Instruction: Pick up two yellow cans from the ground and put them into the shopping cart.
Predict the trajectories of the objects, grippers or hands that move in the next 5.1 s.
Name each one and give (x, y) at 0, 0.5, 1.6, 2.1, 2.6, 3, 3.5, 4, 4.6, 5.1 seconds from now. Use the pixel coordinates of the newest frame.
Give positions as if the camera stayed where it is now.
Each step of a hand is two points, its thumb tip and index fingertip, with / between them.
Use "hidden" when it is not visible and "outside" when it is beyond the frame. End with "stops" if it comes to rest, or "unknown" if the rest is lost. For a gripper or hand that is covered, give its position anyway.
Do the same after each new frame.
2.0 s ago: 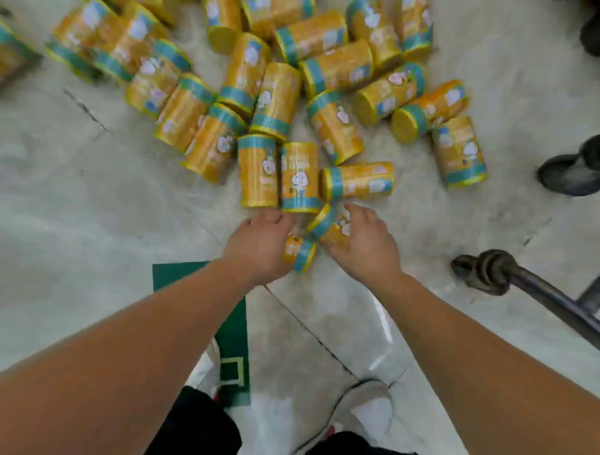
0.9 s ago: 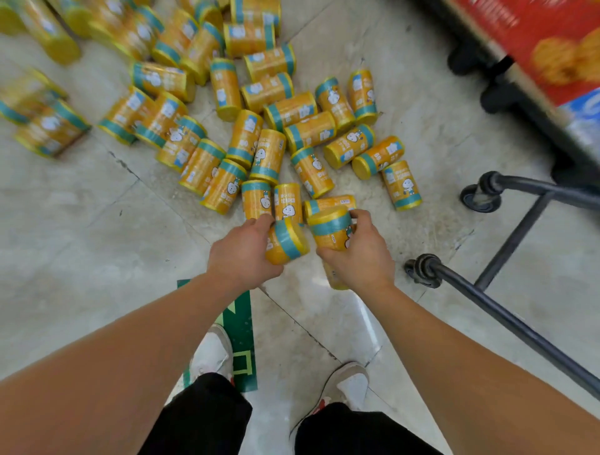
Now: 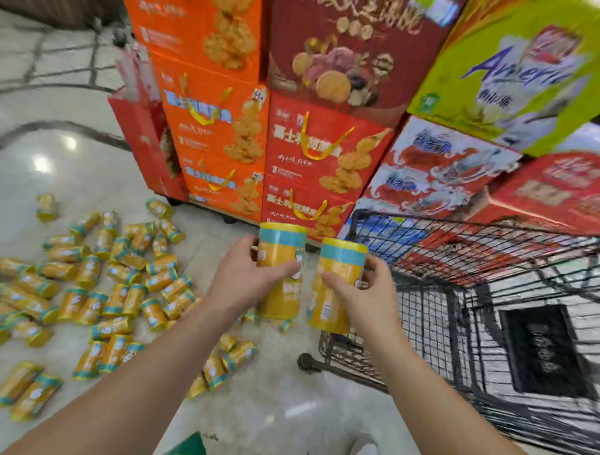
yellow can with teal band: (280, 270) (475, 288) (458, 374) (460, 370) stops
yellow can with teal band: (336, 285) (505, 303) (478, 383) (477, 377) stops
yellow can with teal band: (196, 386) (196, 386) (196, 386) (196, 386) (196, 386) (196, 386) (196, 386) (194, 377) (176, 282) (341, 201)
yellow can with teal band: (240, 355) (240, 355) (240, 355) (240, 355) (240, 355) (240, 355) (240, 355) (243, 353) (214, 275) (381, 206)
left hand: (304, 264)/(277, 245) (473, 288)/(444, 277) (462, 378)/(440, 367) (463, 296)/(440, 285) (293, 215)/(277, 202) (181, 316)/(169, 315) (197, 366)/(181, 367) (202, 368)/(187, 369) (188, 282)/(169, 268) (357, 206)/(333, 181)
right hand: (320, 275)/(353, 255) (484, 294)/(502, 284) (469, 377)/(481, 373) (468, 304)/(474, 295) (307, 217)/(320, 204) (215, 319)/(227, 308) (226, 350)/(244, 357) (233, 348)/(250, 353) (202, 286)/(226, 264) (357, 223)/(391, 192)

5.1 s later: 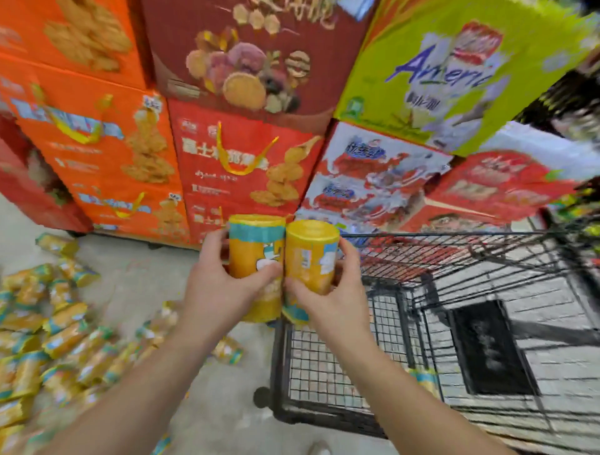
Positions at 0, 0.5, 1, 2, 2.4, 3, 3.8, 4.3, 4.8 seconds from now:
yellow can with teal band: (256, 267) (375, 351) (363, 392) (367, 387) stops
yellow can with teal band: (309, 270) (415, 350) (393, 388) (391, 395) stops
yellow can with teal band: (88, 454) (88, 454) (88, 454) (88, 454) (88, 454) (88, 454) (60, 442) (69, 331) (340, 327)
yellow can with teal band: (155, 432) (155, 432) (155, 432) (155, 432) (155, 432) (155, 432) (120, 407) (141, 308) (374, 325)
left hand: (280, 268)/(247, 232) (392, 346)/(366, 329) (378, 386)/(349, 372) (254, 278)/(233, 258) outside (109, 454)/(74, 453) (76, 432)/(44, 432) (87, 326)/(47, 304) (359, 323)/(335, 304)
right hand: (285, 286)/(322, 240) (398, 353)/(413, 334) (378, 385)/(396, 375) (265, 278)/(282, 256) (102, 386)/(113, 367) (142, 446)/(170, 412) (103, 424)/(123, 390) (103, 328)/(145, 283) (365, 330)/(377, 315)

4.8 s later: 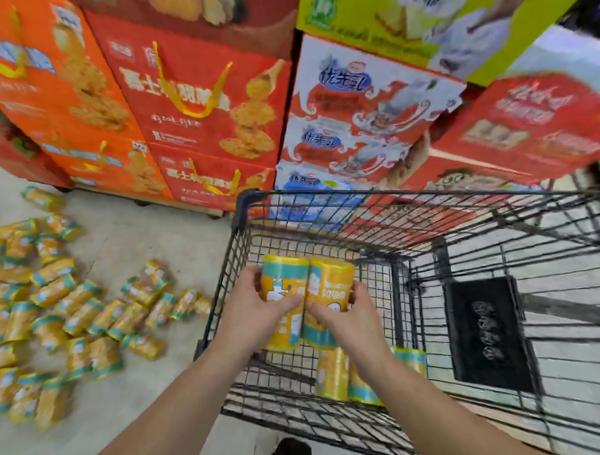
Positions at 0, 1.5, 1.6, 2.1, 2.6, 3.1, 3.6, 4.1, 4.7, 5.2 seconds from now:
yellow can with teal band: (282, 302) (283, 355) stops
yellow can with teal band: (327, 302) (309, 359) stops
yellow can with teal band: (143, 344) (143, 344) (143, 344) (143, 344) (143, 344) (142, 346) (79, 322) outside (401, 330) (404, 378)
yellow can with teal band: (204, 309) (204, 309) (204, 309) (204, 309) (204, 309) (205, 306) (125, 297) (28, 236) (437, 333) (432, 388)
left hand: (300, 300)/(275, 275) (130, 237)/(115, 225) (41, 247)/(32, 240) (18, 356)/(12, 368) (143, 334)/(123, 352) (148, 336)/(133, 347) (94, 315)/(75, 312) (33, 226)/(13, 191) (418, 328)/(388, 308) (418, 376)/(381, 357)
right hand: (308, 309)/(328, 291) (182, 230)/(189, 223) (100, 237)/(106, 227) (98, 313)/(113, 298) (196, 317)/(208, 296) (202, 315)/(209, 297) (113, 308)/(140, 283) (26, 239)/(112, 185) (419, 324)/(444, 310) (423, 376)/(446, 369)

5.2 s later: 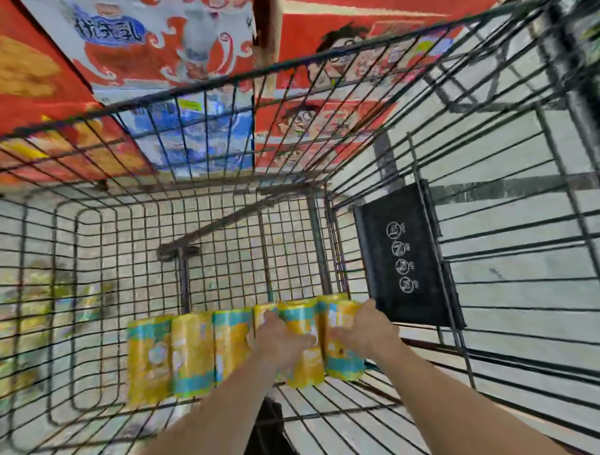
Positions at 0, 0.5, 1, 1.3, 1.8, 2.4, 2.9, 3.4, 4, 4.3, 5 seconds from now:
yellow can with teal band: (344, 340) (329, 352) stops
yellow can with teal band: outside outside outside outside outside outside outside outside (68, 310) (239, 351) (255, 354)
yellow can with teal band: (12, 383) (12, 383) (12, 383) (12, 383) (12, 383) (10, 385) outside outside (145, 298) (328, 330) (367, 343)
left hand: (319, 335)/(281, 320) (242, 325)/(229, 311) outside outside outside outside outside outside (99, 301)/(63, 265) (265, 348)/(229, 321) (267, 338)/(243, 333)
right hand: (331, 329)/(364, 308) (295, 288)/(315, 272) outside outside outside outside/(26, 367) outside outside (118, 313)/(183, 248) (308, 336)/(345, 305) (358, 331)/(383, 316)

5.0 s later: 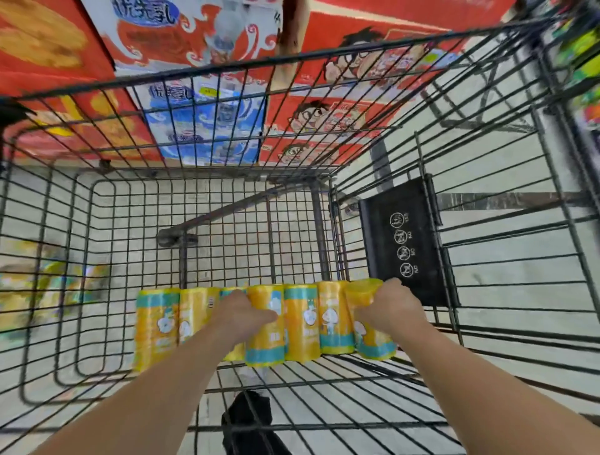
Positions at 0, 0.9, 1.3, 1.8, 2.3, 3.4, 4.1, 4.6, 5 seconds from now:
yellow can with teal band: (369, 319) hidden hidden hidden hidden hidden (351, 337) stops
yellow can with teal band: outside outside outside outside outside hidden (201, 321) (204, 333) hidden
yellow can with teal band: outside outside outside outside outside hidden (330, 321) (321, 336) hidden
left hand: (277, 310)/(253, 306) outside outside outside outside unknown
right hand: (361, 309)/(384, 297) outside outside outside outside unknown

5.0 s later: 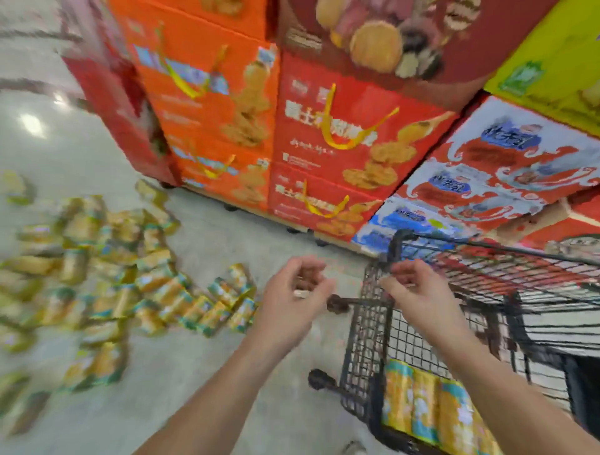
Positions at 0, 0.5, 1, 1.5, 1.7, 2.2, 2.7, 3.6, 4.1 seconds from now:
yellow can with teal band: (214, 318) (214, 318) (214, 318) (244, 305) (237, 299) (250, 259) (483, 401) (487, 425) hidden
yellow can with teal band: (242, 314) (242, 314) (242, 314) (266, 307) (264, 298) (301, 275) (552, 433) outside hidden
left hand: (331, 284)/(327, 272) (189, 313)/(176, 299) (249, 321)/(237, 299) (249, 317)/(239, 296) (245, 313)/(232, 288) (270, 281)/(246, 226) (504, 427)/(453, 355) (512, 410)/(468, 371) (203, 290)/(190, 274)
right hand: (380, 279)/(389, 273) (234, 309)/(248, 305) (256, 309)/(275, 308) (260, 308)/(277, 304) (258, 299)/(279, 293) (284, 284)/(330, 252) (525, 424)/(545, 400) (524, 389)/(542, 376) (256, 288)/(267, 270)

